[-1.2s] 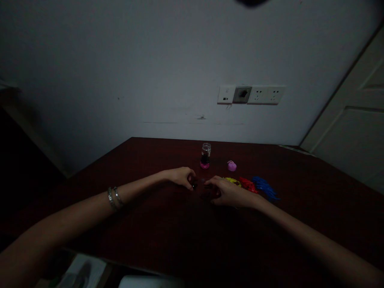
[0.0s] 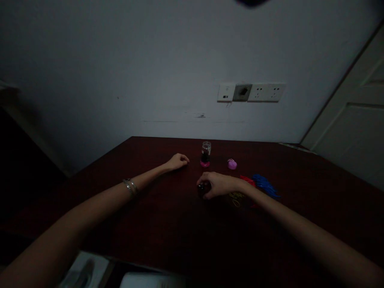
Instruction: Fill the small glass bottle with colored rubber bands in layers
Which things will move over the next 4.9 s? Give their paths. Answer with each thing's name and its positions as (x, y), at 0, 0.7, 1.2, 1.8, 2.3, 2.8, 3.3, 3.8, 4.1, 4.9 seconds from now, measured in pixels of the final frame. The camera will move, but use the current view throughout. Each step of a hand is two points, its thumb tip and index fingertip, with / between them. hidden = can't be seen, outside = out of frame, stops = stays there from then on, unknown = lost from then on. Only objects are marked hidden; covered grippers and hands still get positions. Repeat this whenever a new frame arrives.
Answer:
bunch of black rubber bands: (203, 190) (202, 195) (203, 194) (211, 139) (207, 140) (206, 144) hidden hidden hidden hidden
left hand: (187, 163)/(190, 163) (189, 152)/(191, 150) (189, 153)/(190, 150) (188, 152)/(189, 149) (188, 152)/(189, 149) (190, 151)/(191, 150) (197, 166)/(196, 166) (199, 170)/(202, 171) (197, 145)/(199, 145) (201, 134)/(202, 136)
right hand: (206, 198)/(198, 187) (208, 197)/(202, 199) (207, 197)/(202, 198) (214, 143)/(211, 142) (212, 139)/(209, 139) (211, 141)/(206, 141) (214, 140)/(210, 141) (227, 148)/(222, 150) (233, 147)/(229, 150) (238, 175)/(231, 173)

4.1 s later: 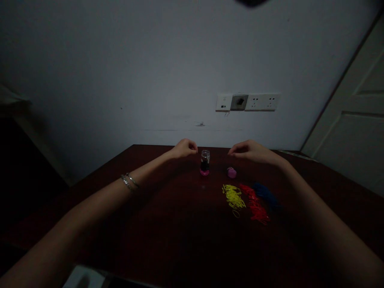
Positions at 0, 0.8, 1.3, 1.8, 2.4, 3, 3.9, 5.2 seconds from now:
small glass bottle: (205, 162) (205, 162) (205, 163) (207, 162) (218, 165) stops
bunch of yellow rubber bands: hidden hidden hidden (228, 188) (228, 188) (231, 168) (220, 154) (218, 162)
left hand: (197, 153)/(198, 154) (200, 142)/(201, 145) (201, 165)/(205, 158) (209, 170)/(211, 165) (221, 174)/(222, 168) stops
right hand: (232, 156)/(228, 158) (238, 184)/(232, 181) (235, 190)/(229, 187) (234, 190)/(230, 189) (233, 188)/(229, 188) (236, 170)/(232, 169) (222, 155)/(220, 154) (225, 154)/(222, 155)

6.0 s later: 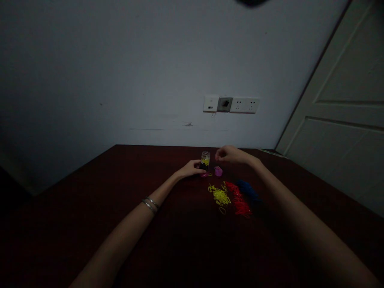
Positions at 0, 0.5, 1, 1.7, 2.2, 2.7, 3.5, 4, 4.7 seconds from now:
bunch of yellow rubber bands: hidden hidden hidden hidden hidden (217, 193) (215, 189) (207, 161) (205, 151)
left hand: (206, 173)/(208, 166) (204, 172)/(205, 167) (198, 170)/(200, 164) (209, 183)/(209, 184) (210, 185)/(209, 187) (218, 197)/(215, 189) (214, 191)/(215, 189) (205, 162)/(207, 162) (203, 151)/(206, 151)
right hand: (220, 161)/(216, 162) (214, 177)/(209, 176) (222, 178)/(219, 180) (226, 180)/(225, 183) (226, 182)/(223, 185) (225, 185)/(222, 187) (221, 174)/(220, 176) stops

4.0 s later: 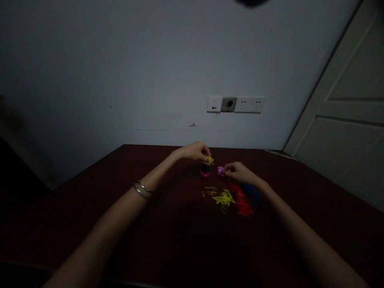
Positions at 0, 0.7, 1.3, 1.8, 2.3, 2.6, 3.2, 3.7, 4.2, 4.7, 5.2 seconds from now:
bunch of yellow rubber bands: (209, 161) (208, 151) (207, 159) (207, 159) (207, 159) (207, 159) (207, 159) (207, 159) (207, 159) hidden hidden
bunch of yellow rubber bands: (225, 198) (225, 198) (225, 198) (225, 198) (225, 198) (225, 198) (226, 197) (223, 197) (219, 179) (210, 150) (210, 151)
left hand: (207, 162)/(209, 162) (206, 151)/(209, 151) (208, 147)/(209, 148) (197, 174)/(199, 173) (199, 183)/(200, 183) (206, 192)/(208, 191) (208, 194)/(211, 188) (198, 158)/(199, 164) (185, 159)/(187, 165) (187, 162)/(189, 167) (187, 162)/(190, 167)
right hand: (223, 173)/(221, 175) (222, 173)/(222, 177) (226, 180)/(222, 180) (219, 169)/(214, 167) (216, 170)/(213, 171) (221, 168)/(217, 169) (227, 207)/(221, 194) (229, 201)/(224, 200) (223, 180)/(218, 180) (214, 151)/(211, 151) (212, 154)/(209, 151)

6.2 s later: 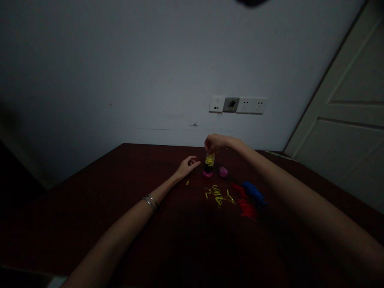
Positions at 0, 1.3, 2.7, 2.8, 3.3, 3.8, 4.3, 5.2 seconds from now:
bunch of yellow rubber bands: (217, 194) (217, 194) (217, 194) (215, 197) (215, 194) (214, 194) (214, 195) (210, 152)
left hand: (200, 163)/(199, 159) (202, 162)/(203, 160) (204, 189)/(204, 190) (209, 190)/(209, 191) (201, 177)/(203, 176) (185, 162)/(186, 163) stops
right hand: (211, 154)/(208, 153) (230, 170)/(224, 171) (222, 193)/(215, 192) (220, 192)/(214, 192) (230, 198)/(220, 189) (221, 200)/(212, 193) (220, 197)/(214, 197) (213, 152)/(210, 151)

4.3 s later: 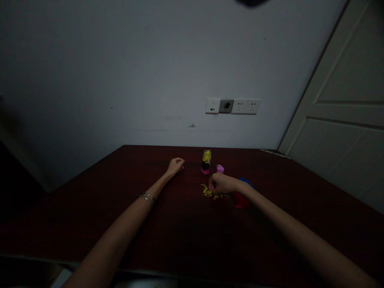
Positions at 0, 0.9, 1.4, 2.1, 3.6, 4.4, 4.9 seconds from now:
bunch of yellow rubber bands: (211, 191) (207, 151) stops
left hand: (184, 162)/(185, 163) (184, 162)/(186, 163) (183, 163)/(186, 164) (185, 164)/(187, 164) (181, 172)/(183, 171) (186, 176)/(187, 176) (202, 189)/(207, 190)
right hand: (216, 192)/(212, 193) (209, 151)/(207, 150) (206, 142)/(207, 149) (212, 142)/(211, 145) (222, 178)/(216, 178) (222, 190)/(217, 191) (227, 196)/(220, 191)

